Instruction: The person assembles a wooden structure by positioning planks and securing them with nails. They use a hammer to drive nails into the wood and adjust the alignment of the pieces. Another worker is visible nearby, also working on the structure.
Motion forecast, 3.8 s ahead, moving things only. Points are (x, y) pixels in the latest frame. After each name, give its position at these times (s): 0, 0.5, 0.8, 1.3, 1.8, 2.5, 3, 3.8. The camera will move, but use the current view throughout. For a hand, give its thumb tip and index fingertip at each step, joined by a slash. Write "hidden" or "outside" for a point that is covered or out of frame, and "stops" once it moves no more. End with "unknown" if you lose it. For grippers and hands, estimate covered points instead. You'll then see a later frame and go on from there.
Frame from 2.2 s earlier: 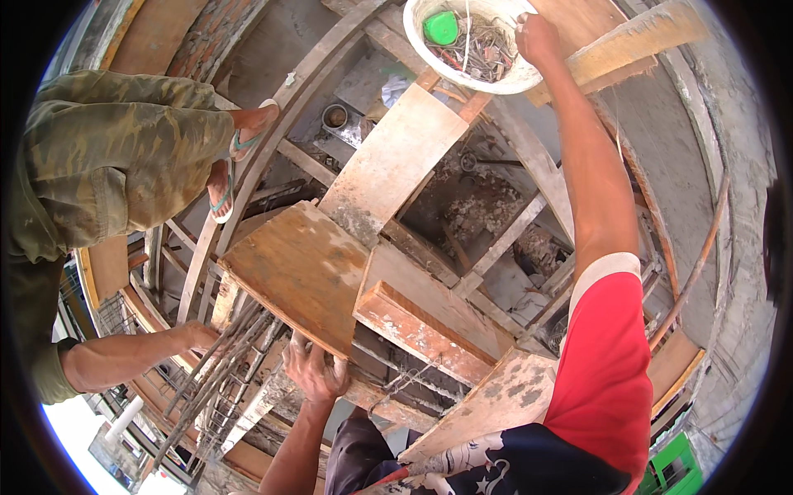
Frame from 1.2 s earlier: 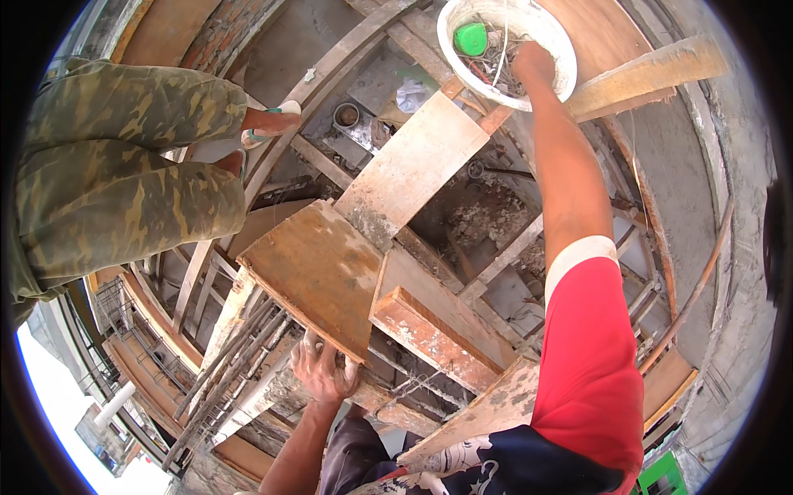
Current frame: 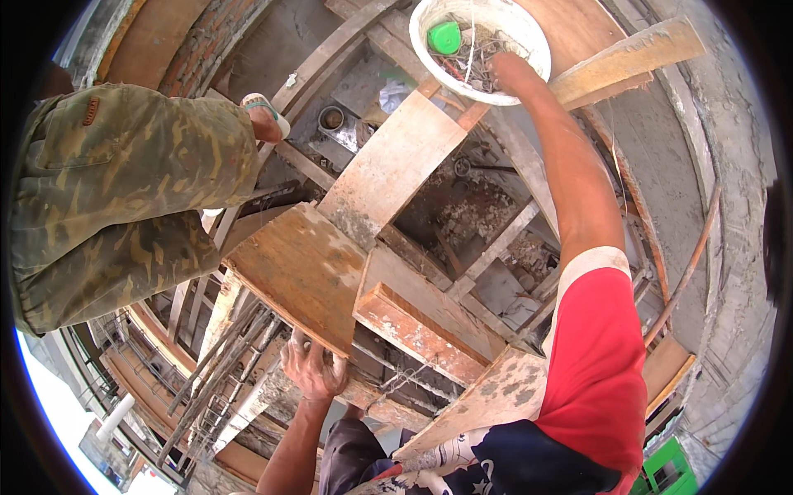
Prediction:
small metal nails: hidden hidden hidden hidden hidden hidden (523, 62) (420, 454)
right hand: (499, 72)/(496, 71) (502, 48)/(502, 47) (532, 28)/(525, 25) (499, 75)/(495, 73) (503, 43)/(500, 49) (494, 76)/(494, 78) (525, 64)/(530, 66) (423, 457)/(416, 457)

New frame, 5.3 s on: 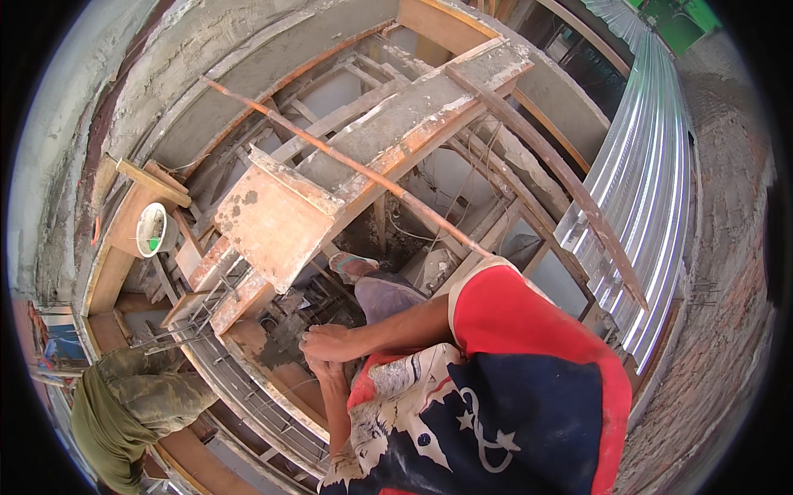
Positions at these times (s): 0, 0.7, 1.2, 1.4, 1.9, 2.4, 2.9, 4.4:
small metal nails: hidden hidden hidden hidden (333, 405) (350, 421) (368, 419) (361, 466)
left hand: (298, 351)/(310, 341) (335, 338)/(348, 340) (329, 364)/(337, 369) (330, 376)/(335, 378) (337, 406)/(341, 405) (351, 422)/(357, 418) (371, 419)/(378, 416) (363, 466)/(365, 463)
right hand: (312, 355)/(314, 352) (330, 327)/(331, 320) (390, 303)/(391, 296) (411, 292)/(412, 286) (418, 299)/(416, 296) (415, 290)/(417, 286) (399, 284)/(400, 286) outside

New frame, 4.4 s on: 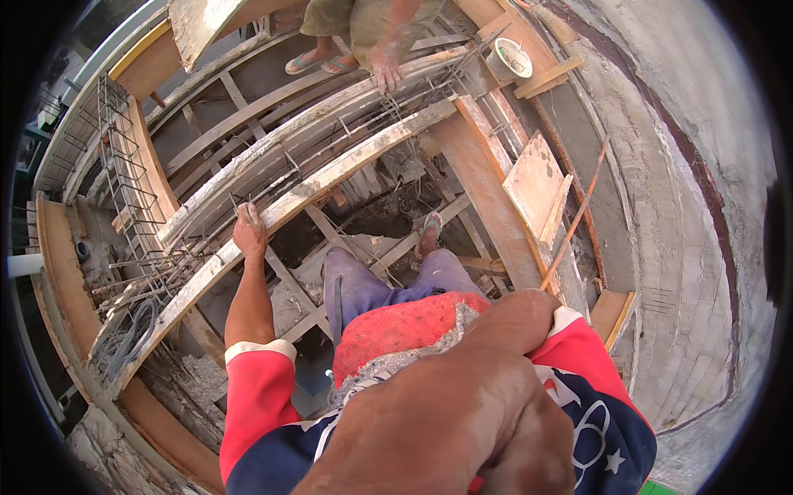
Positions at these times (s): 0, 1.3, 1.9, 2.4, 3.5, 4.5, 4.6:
small metal nails: (249, 202) (332, 250) (341, 280) (340, 306) (355, 253) hidden hidden
left hand: (253, 205)/(250, 207) (337, 246)/(334, 250) (346, 278)/(342, 285) (345, 301)/(341, 306) (359, 248)/(355, 256) (341, 184)/(335, 189) (338, 177)/(332, 181)
right hand: (560, 413)/(490, 451) (399, 141)/(399, 136) (406, 142)/(407, 140) (407, 144)/(407, 140) (398, 143)/(408, 133) (411, 137)/(414, 136) (410, 137)/(414, 136)

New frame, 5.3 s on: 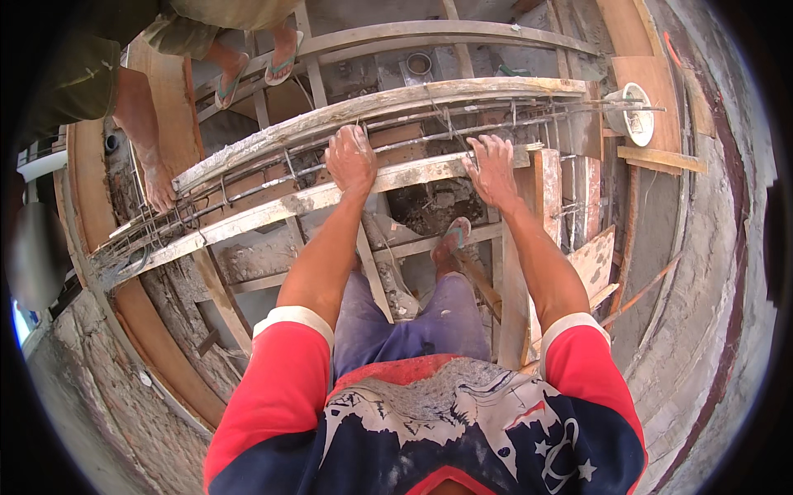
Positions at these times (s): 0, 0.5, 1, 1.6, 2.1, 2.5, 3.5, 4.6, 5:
left hand: (359, 131)/(354, 134) (356, 135)/(351, 139) (355, 137)/(349, 139) (356, 136)/(350, 136) (360, 148)/(354, 138) (359, 142)/(351, 138) (364, 134)/(356, 132) (341, 300)/(338, 301) (332, 377)/(330, 376)
right hand: (466, 161)/(473, 138) (457, 171)/(470, 141) (479, 40)/(481, 17) outside outside (519, 65)/(521, 46) (534, 179)/(534, 161) (457, 176)/(470, 142) (448, 183)/(456, 148)

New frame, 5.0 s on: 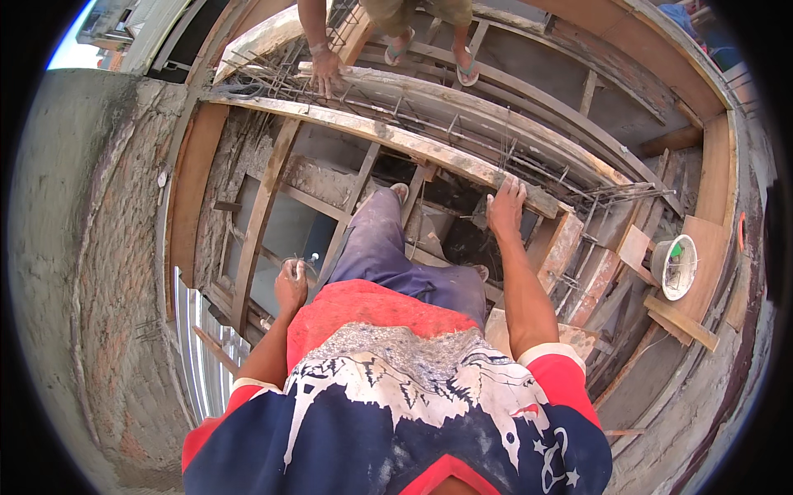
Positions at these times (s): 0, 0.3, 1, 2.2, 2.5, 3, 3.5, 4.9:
claw hammer with wooden handle: hidden hidden (492, 34) (485, 213) (490, 192) (486, 191) (498, 189) (492, 199)
left hand: (301, 262)/(299, 264) (348, 172)/(345, 172) (359, 191)/(359, 193) (486, 179)/(486, 173) (484, 179)/(488, 173) (484, 186)/(489, 180) (470, 184)/(475, 158) (466, 182)/(475, 160)
right hand: (490, 197)/(510, 175) (489, 199)/(512, 179) (575, 91)/(572, 95) (473, 228)/(489, 223) (480, 210)/(496, 204) (479, 210)/(492, 206) (484, 204)/(503, 198) (480, 210)/(492, 208)

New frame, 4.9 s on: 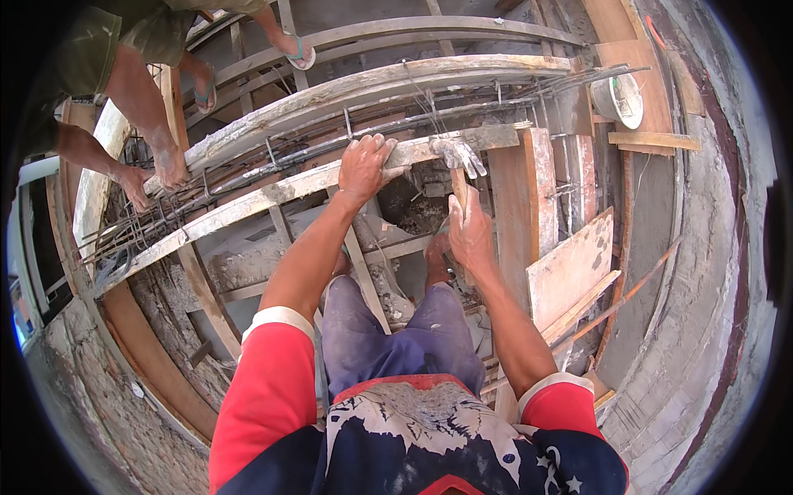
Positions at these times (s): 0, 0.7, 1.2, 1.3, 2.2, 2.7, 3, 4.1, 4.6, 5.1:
claw hammer with wooden handle: (460, 179) (463, 133) (556, 170) (551, 171) (552, 183) stops
thin tie wire: (432, 118) (432, 118) (432, 118) (432, 118) (431, 127) (425, 138) (427, 134) (426, 128) (427, 132) (423, 121)
left hand: (401, 170)/(393, 141) (402, 171)/(395, 142) (402, 170)/(391, 141) (402, 169)/(391, 141) (409, 169)/(401, 138) (411, 167)/(417, 135) (407, 165)/(419, 138) (401, 159)/(410, 141) (403, 160)/(409, 142) (413, 156)/(410, 138)
right hand: (452, 197)/(460, 185) (476, 150)/(473, 126) (550, 188)/(565, 175) (549, 186)/(563, 174) (431, 157)/(439, 151) (433, 177)/(435, 174) (426, 178)/(430, 180) (422, 153)/(431, 163) (435, 153)/(441, 158) (438, 154)/(441, 153)

